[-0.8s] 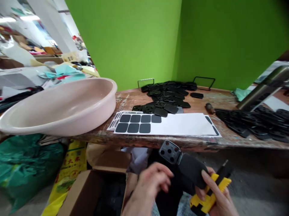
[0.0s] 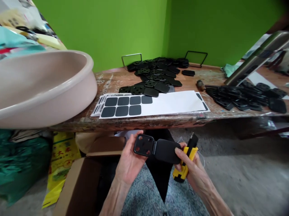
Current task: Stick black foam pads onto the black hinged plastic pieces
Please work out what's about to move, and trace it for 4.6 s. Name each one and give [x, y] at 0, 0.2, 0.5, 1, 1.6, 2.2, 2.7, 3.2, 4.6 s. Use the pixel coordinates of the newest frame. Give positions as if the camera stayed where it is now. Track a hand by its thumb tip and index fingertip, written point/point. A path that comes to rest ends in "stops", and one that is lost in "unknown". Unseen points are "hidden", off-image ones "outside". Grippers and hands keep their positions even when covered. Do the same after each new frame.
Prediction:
black hinged plastic piece: [158, 149] [155, 149] [153, 150] [151, 152] [145, 150] [143, 147] [157, 141] [151, 148] [149, 150]
yellow utility knife: [186, 158] [184, 159] [179, 155] [180, 156] [184, 155] [170, 155] [183, 154] [179, 150] [174, 157]
left hand: [134, 136]/[141, 132] [142, 141]/[144, 134] [142, 141]/[144, 136] [140, 142]/[142, 136] [140, 138]/[141, 132] [140, 137]/[139, 133] [154, 130]/[151, 129] [147, 135]/[149, 133] [141, 144]/[142, 145]
right hand: [177, 149]/[177, 149] [178, 148]/[175, 148] [166, 154]/[168, 145] [169, 147]/[168, 149] [170, 143]/[169, 147] [162, 154]/[167, 159] [174, 150]/[175, 154] [166, 147]/[169, 147] [161, 154]/[163, 155]

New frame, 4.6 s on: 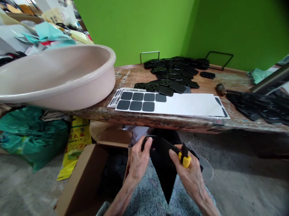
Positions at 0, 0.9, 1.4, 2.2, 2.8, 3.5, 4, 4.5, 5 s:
black hinged plastic piece: [159, 146] [158, 144] [154, 150] [160, 159] [157, 153] [160, 154] [161, 150] [159, 152] [156, 150]
yellow utility knife: [185, 158] [184, 152] [180, 157] [189, 165] [187, 160] [188, 161] [191, 160] [167, 176] [176, 164]
left hand: [152, 139]/[153, 140] [147, 134]/[149, 135] [141, 140]/[144, 142] [152, 146]/[154, 153] [154, 152]/[154, 150] [150, 143]/[156, 148] [157, 147]/[157, 145] [158, 147]/[158, 140] [154, 148]/[158, 138]
right hand: [171, 152]/[172, 154] [170, 147]/[174, 151] [165, 149]/[168, 150] [179, 153]/[178, 152] [177, 151]/[177, 151] [180, 148]/[180, 150] [176, 154]/[181, 155] [168, 166]/[161, 160] [165, 157]/[163, 149]

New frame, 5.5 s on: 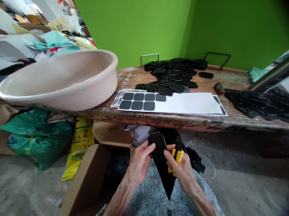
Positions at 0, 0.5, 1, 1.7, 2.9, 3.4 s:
black hinged plastic piece: [158, 146] [156, 146] [153, 151] [164, 151] [164, 148] [163, 149]
yellow utility knife: [177, 157] [176, 155] [182, 158] [193, 163] stops
left hand: [156, 144]/[158, 138] [150, 142]/[154, 133] [159, 150]/[156, 138] [160, 152]/[162, 150] [144, 137]/[152, 133] [153, 142]/[155, 138]

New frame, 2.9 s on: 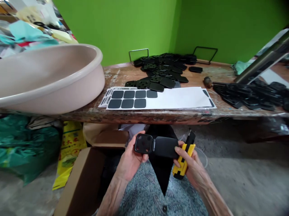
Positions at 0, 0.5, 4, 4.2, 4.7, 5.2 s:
black hinged plastic piece: [157, 146] [156, 146] [162, 137] [167, 143] [167, 148] [166, 145]
yellow utility knife: [185, 156] [184, 156] hidden [187, 167] [192, 152] [192, 151]
left hand: [136, 137]/[144, 132] [145, 141]/[147, 136] [155, 134]/[158, 125] [159, 137]/[162, 124] [161, 142]/[168, 148] [158, 144]/[161, 144]

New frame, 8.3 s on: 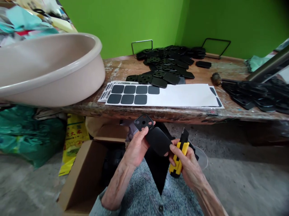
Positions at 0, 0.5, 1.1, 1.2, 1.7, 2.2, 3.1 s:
black hinged plastic piece: [153, 135] [154, 133] [155, 143] [158, 146] [157, 152] [150, 146] [153, 145]
yellow utility knife: [180, 154] [177, 153] [179, 144] [178, 137] [175, 144] [172, 165] [166, 163]
left hand: [149, 127]/[153, 122] [159, 139]/[158, 129] [159, 141]/[161, 133] [162, 146]/[165, 138] [159, 145]/[163, 146] [151, 143]/[153, 135] [158, 145]/[157, 134]
right hand: [172, 144]/[170, 146] [168, 144]/[169, 144] [169, 136]/[169, 131] [168, 132]/[168, 126] [169, 144]/[166, 140] [163, 157]/[160, 144] [161, 152]/[160, 151]

